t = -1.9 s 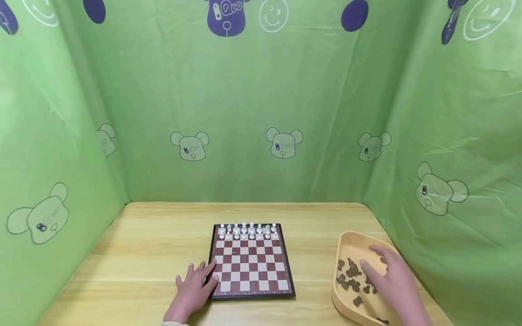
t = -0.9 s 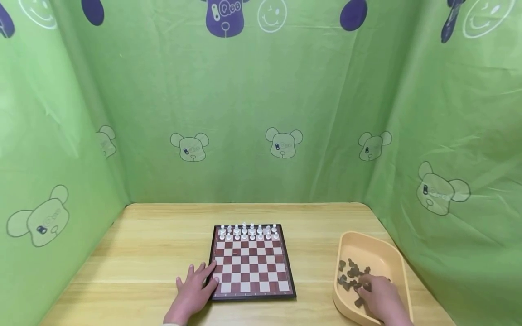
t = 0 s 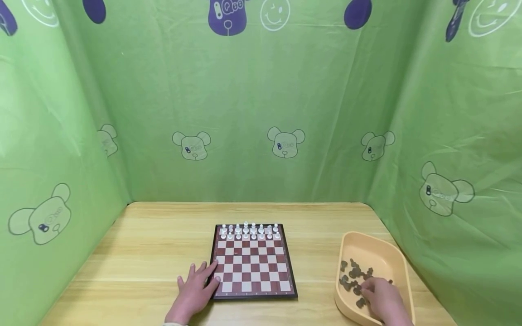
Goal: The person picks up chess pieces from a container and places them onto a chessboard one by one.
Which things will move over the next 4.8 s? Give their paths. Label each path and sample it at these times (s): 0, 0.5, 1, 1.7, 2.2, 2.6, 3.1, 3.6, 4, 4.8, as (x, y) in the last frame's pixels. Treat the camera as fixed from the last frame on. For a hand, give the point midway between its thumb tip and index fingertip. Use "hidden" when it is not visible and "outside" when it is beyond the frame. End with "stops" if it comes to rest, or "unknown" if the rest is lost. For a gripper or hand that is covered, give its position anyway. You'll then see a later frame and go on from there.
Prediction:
black chess pawn: hidden hidden (343, 253) (318, 237) (319, 231) (317, 232) (309, 239) (299, 246) (295, 250) (288, 256)
right hand: (373, 289) (377, 275) (352, 248) (327, 234) (331, 232) (332, 232) (323, 238) (313, 245) (308, 248) (300, 256)

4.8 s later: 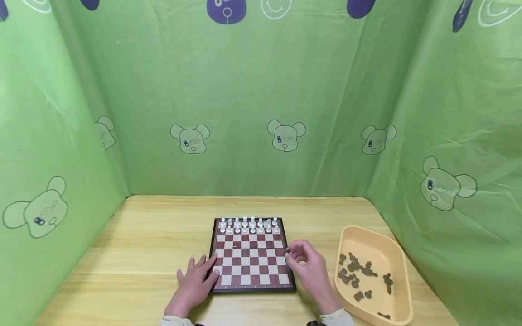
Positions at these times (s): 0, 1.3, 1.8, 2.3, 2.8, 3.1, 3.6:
black chess pawn: (287, 251) (282, 263) (282, 267) stops
right hand: (299, 251) (294, 265) stops

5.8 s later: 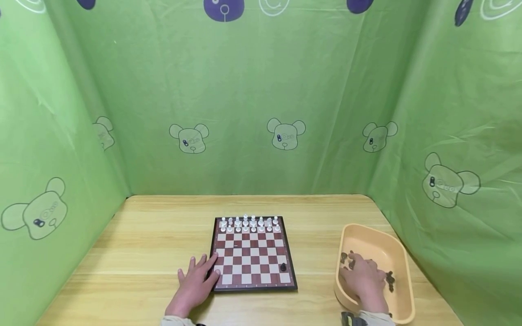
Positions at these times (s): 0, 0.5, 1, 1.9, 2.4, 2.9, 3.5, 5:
black chess bishop: hidden hidden hidden (347, 262) (348, 234) (355, 235) (350, 236) (275, 259)
right hand: (358, 258) (360, 258) (360, 258) (357, 257) (364, 235) (369, 237) (366, 237) (289, 257)

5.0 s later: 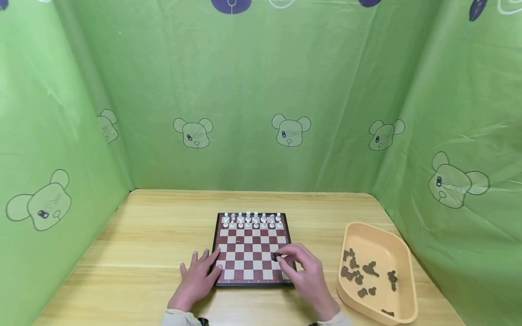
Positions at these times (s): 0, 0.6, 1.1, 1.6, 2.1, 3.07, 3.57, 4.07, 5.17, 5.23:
black chess bishop: (277, 256) (273, 260) (270, 270) (267, 271) stops
black chess rook: hidden hidden hidden hidden hidden hidden hidden (360, 273) (348, 242) (343, 241)
right hand: (291, 254) (286, 258) (283, 265) (279, 268) (278, 269) (344, 241) (363, 267) (369, 273) (356, 236) (351, 235)

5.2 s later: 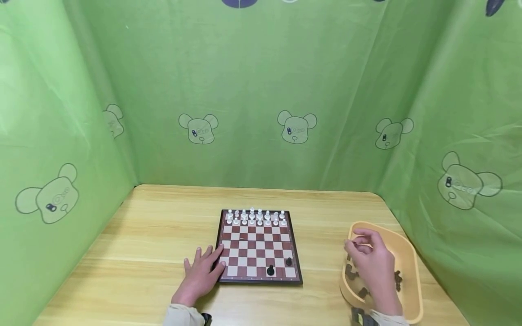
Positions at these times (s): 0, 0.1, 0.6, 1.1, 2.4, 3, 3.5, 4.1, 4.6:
black chess rook: (353, 242) (348, 240) (319, 240) (314, 238) (290, 261) (291, 268) stops
right hand: (361, 236) (356, 235) (328, 237) (327, 238) (303, 259) (304, 266) (303, 269) (303, 269) (307, 262)

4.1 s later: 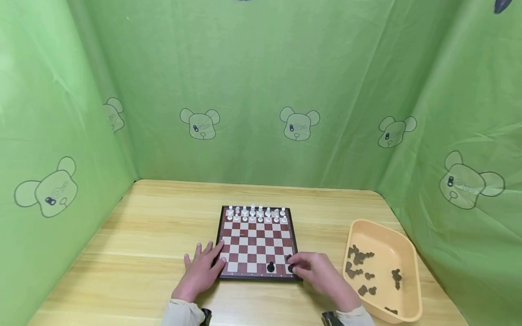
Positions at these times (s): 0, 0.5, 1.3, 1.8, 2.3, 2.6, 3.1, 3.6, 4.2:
black chess pawn: (355, 249) (355, 249) (355, 249) (355, 249) (358, 246) (362, 240) (357, 223) (332, 220) (317, 210)
right hand: (303, 266) (307, 259) (378, 234) (363, 247) (362, 251) (365, 245) (364, 225) (344, 216) (329, 208)

